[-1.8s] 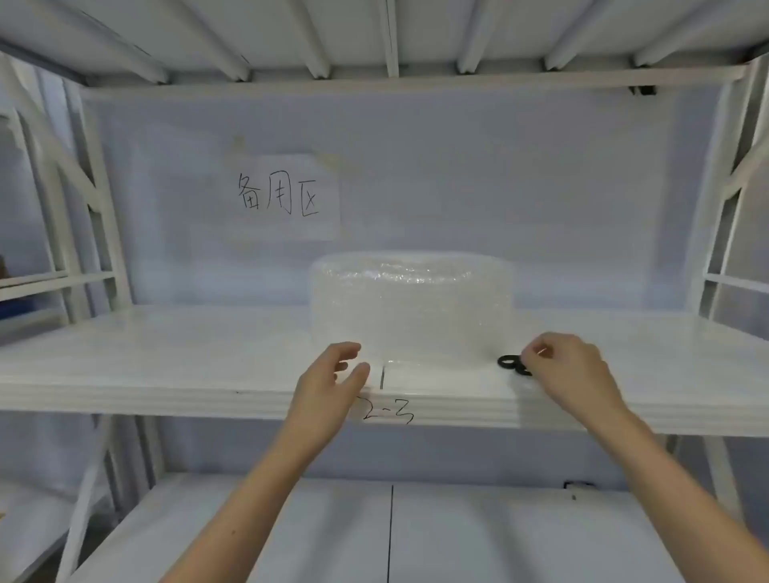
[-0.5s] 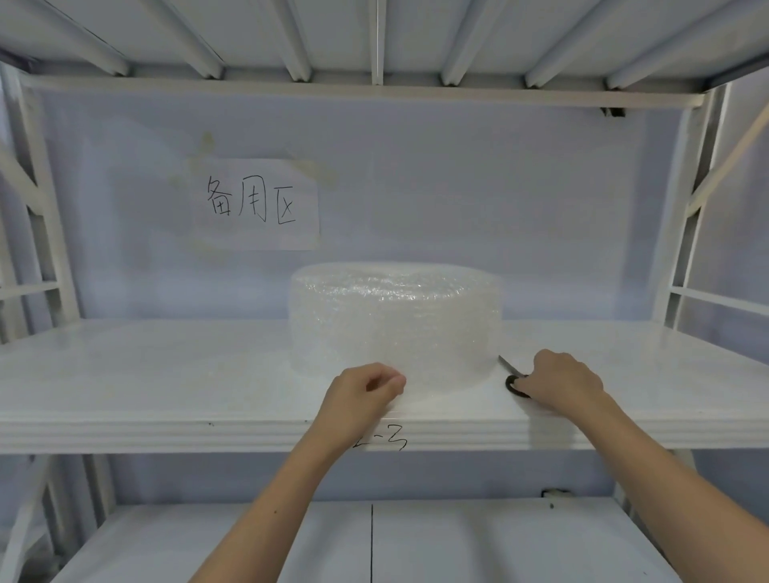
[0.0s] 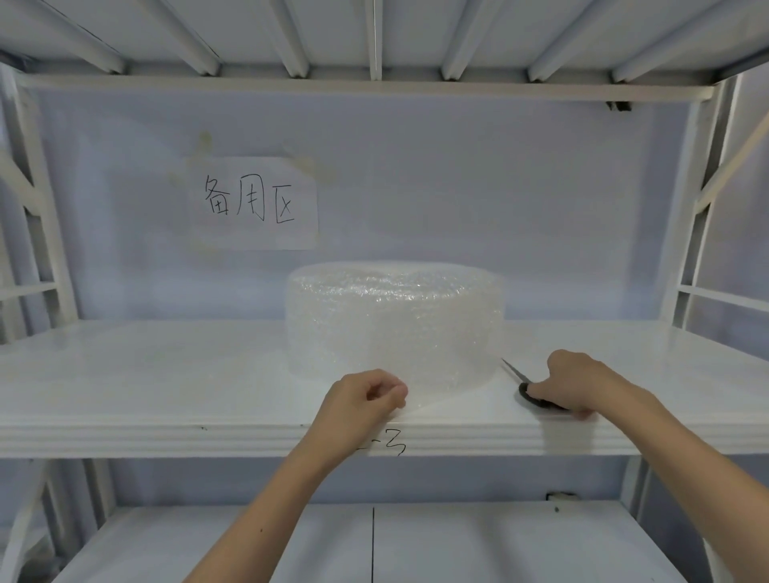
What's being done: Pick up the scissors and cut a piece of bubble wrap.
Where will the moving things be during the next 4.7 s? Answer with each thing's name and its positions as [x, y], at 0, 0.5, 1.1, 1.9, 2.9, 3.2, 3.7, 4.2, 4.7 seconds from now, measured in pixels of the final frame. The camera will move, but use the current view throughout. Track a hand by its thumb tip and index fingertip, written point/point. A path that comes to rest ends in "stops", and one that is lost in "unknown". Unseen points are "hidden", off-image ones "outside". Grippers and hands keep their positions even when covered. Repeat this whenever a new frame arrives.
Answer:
black-handled scissors: [531, 388] [514, 392] [452, 476] [424, 463] [418, 457] [417, 447] [416, 443] [415, 443] [416, 434]
left hand: [403, 388]/[408, 396] [402, 380]/[407, 391] [395, 405]/[402, 415] [391, 411]/[394, 423] [385, 412]/[391, 421] [392, 416]/[398, 424] [394, 418]/[395, 427] [388, 374]/[386, 406] [390, 382]/[392, 410]
right hand: [528, 387]/[557, 389] [517, 413]/[503, 424] [432, 487]/[437, 518] [421, 463]/[426, 510] [411, 464]/[427, 505] [410, 456]/[424, 497] [413, 455]/[421, 500] [407, 463]/[420, 495] [408, 442]/[423, 483]

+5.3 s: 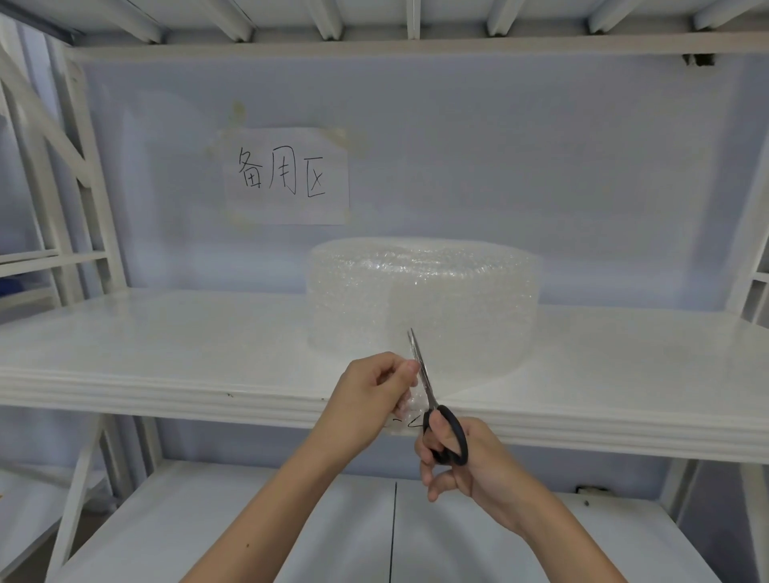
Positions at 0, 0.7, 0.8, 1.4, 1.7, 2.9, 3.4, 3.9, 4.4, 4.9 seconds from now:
black-handled scissors: [434, 406] [434, 412] [433, 410] [435, 400] [432, 399] [433, 377] [431, 367] [430, 355] [446, 335] [573, 341]
small piece of clear bubble wrap: hidden hidden hidden hidden hidden [410, 412] [409, 410] [410, 412] [392, 409] [388, 391]
left hand: [414, 361]/[413, 389] [412, 331]/[408, 364] [408, 330]/[407, 364] [410, 341]/[408, 375] [409, 341]/[400, 377] [414, 363]/[412, 394] [413, 367]/[408, 400] [415, 372]/[421, 405] [388, 363]/[391, 396] [388, 345]/[409, 356]
right hand: [422, 412]/[435, 461] [424, 423]/[428, 463] [426, 421]/[430, 464] [423, 405]/[434, 454] [421, 409]/[425, 452] [423, 382]/[436, 423] [422, 371]/[432, 413] [420, 354]/[434, 402] [420, 346]/[415, 370] [551, 335]/[557, 385]

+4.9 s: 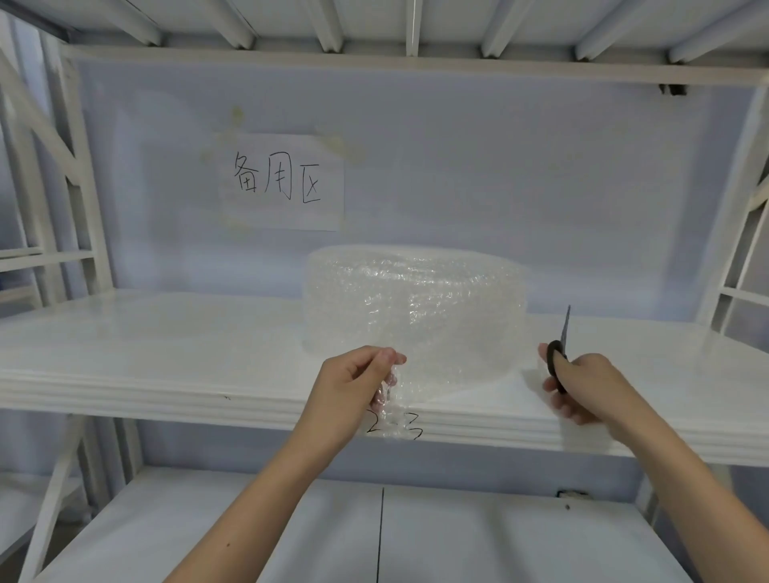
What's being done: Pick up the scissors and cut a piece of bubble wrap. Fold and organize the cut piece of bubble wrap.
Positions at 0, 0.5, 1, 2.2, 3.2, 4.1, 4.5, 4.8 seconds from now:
black-handled scissors: [560, 349] [542, 371] [514, 374] [514, 367] stops
small piece of clear bubble wrap: [387, 394] [380, 398] [349, 394] [288, 371] [287, 343] [291, 351] [288, 350] [274, 345]
left hand: [387, 350]/[407, 361] [379, 351]/[399, 362] [359, 349]/[372, 348] [261, 367]/[288, 346] [285, 311]/[290, 312] [286, 351]/[288, 357] [277, 354]/[281, 357] [258, 346]/[263, 350]
right hand: [540, 342]/[545, 390] [554, 378]/[557, 372] [517, 357]/[522, 369] [286, 363]/[280, 361] [290, 343]/[287, 352] [291, 327]/[289, 341] [300, 327]/[297, 337] [293, 330]/[292, 335]

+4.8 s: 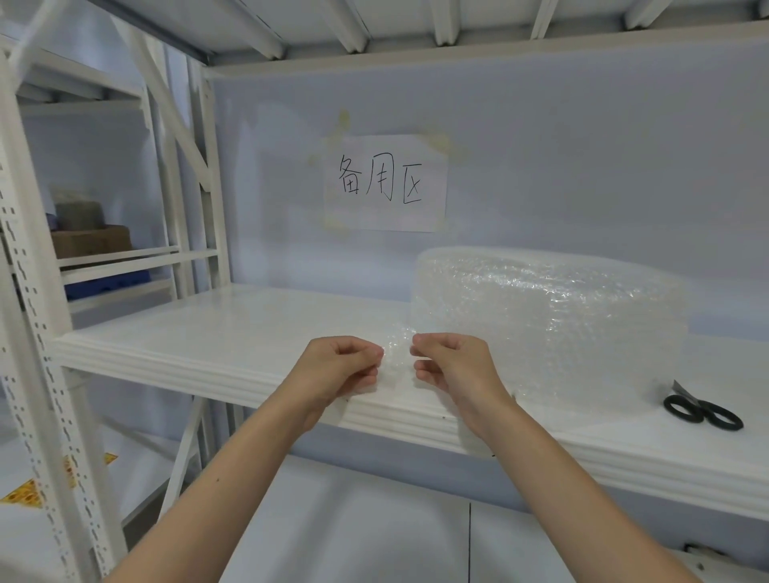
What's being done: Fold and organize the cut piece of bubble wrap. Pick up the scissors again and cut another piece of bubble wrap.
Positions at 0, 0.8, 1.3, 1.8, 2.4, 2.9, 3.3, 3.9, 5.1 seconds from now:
black-handled scissors: [698, 406] [698, 406] [683, 403] [726, 427] [735, 492] [727, 409] [694, 412] [680, 455] [575, 477]
small piece of clear bubble wrap: [395, 352] [306, 334] [323, 347] stops
left hand: [378, 352]/[382, 357] [313, 304]/[315, 304] [559, 380]/[550, 386] [567, 408]/[573, 420] [596, 399]/[581, 399] [578, 355]/[492, 286] [557, 349]/[501, 298] [578, 385]/[575, 396] [525, 408]/[522, 421]
right hand: [414, 338]/[412, 343] [477, 359]/[470, 375] [690, 395]/[715, 427] [724, 428]/outside [718, 537]/[679, 533] [695, 422]/[673, 435] [665, 423]/[651, 440] [674, 458]/[676, 511] [575, 480]/[568, 538]

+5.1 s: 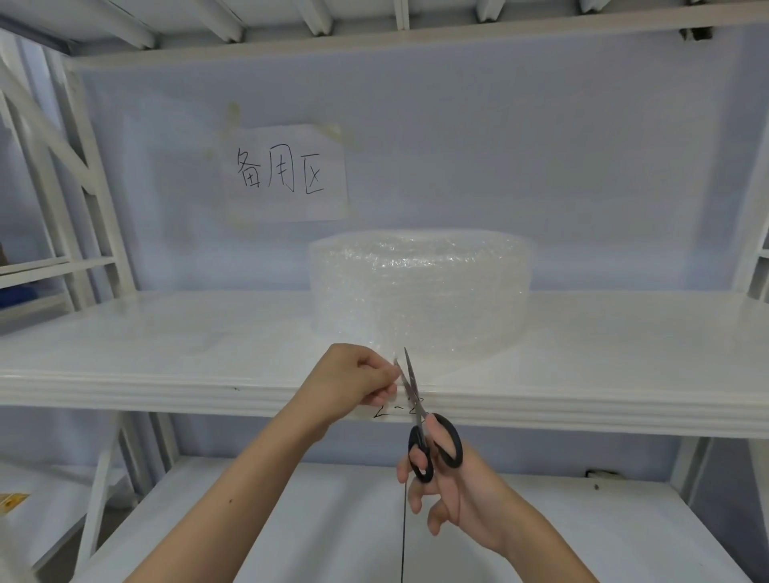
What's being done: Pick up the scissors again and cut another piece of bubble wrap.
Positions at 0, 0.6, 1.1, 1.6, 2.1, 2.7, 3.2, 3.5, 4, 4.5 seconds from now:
black-handled scissors: [423, 420] [426, 409] [426, 402] [423, 398] [426, 401] [419, 385] [419, 383] [418, 384] [416, 373] [414, 367]
left hand: [393, 369]/[393, 381] [392, 371]/[394, 379] [398, 373]/[398, 381] [403, 364]/[401, 384] [397, 349]/[403, 372] [401, 351]/[404, 377] [398, 326]/[400, 363] [392, 328]/[392, 358] [392, 331]/[396, 359] [395, 336]/[397, 363]
right hand: [417, 421]/[419, 471] [422, 413]/[432, 453] [421, 404]/[433, 445] [419, 403]/[431, 443] [422, 406]/[434, 448] [413, 392]/[426, 432] [411, 392]/[425, 430] [410, 393]/[423, 432] [407, 378]/[420, 419] [406, 372]/[419, 411]

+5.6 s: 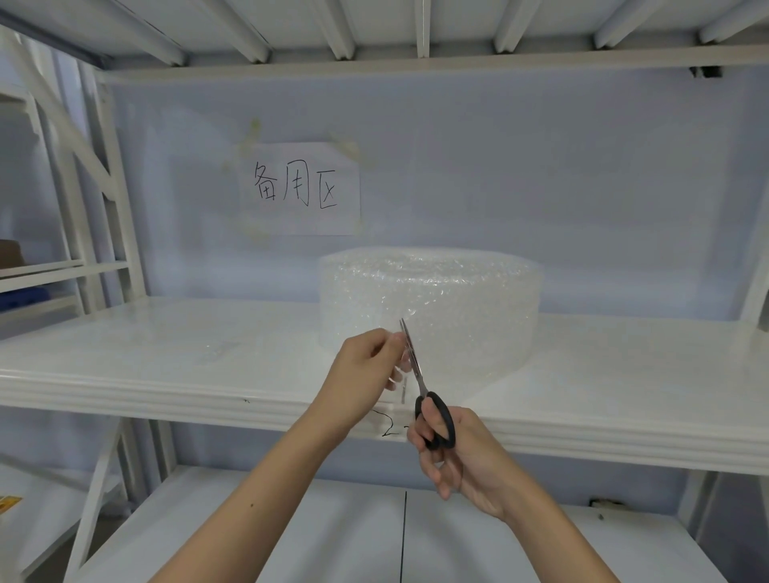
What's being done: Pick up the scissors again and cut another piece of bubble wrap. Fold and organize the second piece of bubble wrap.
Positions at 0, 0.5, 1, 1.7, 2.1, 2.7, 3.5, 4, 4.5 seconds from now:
black-handled scissors: [425, 392] [424, 388] [426, 379] [423, 365] [417, 350] [469, 304] [516, 379] stops
small piece of clear bubble wrap: hidden hidden [405, 388] [408, 393] [406, 402] [374, 386] [384, 371] [334, 371] [322, 379]
left hand: [399, 333]/[407, 364] [400, 334]/[398, 369] [406, 341]/[406, 375] [413, 355]/[410, 386] [406, 368]/[413, 400] [374, 344]/[388, 369] [390, 355]/[401, 349] [337, 353]/[347, 346] [312, 357]/[326, 340]
right hand: [417, 400]/[427, 441] [414, 395]/[425, 436] [421, 379]/[424, 427] [417, 368]/[427, 414] [410, 351]/[424, 395] [444, 318]/[436, 321] [526, 360]/[541, 381] [354, 336]/[341, 359] [307, 369]/[307, 376]

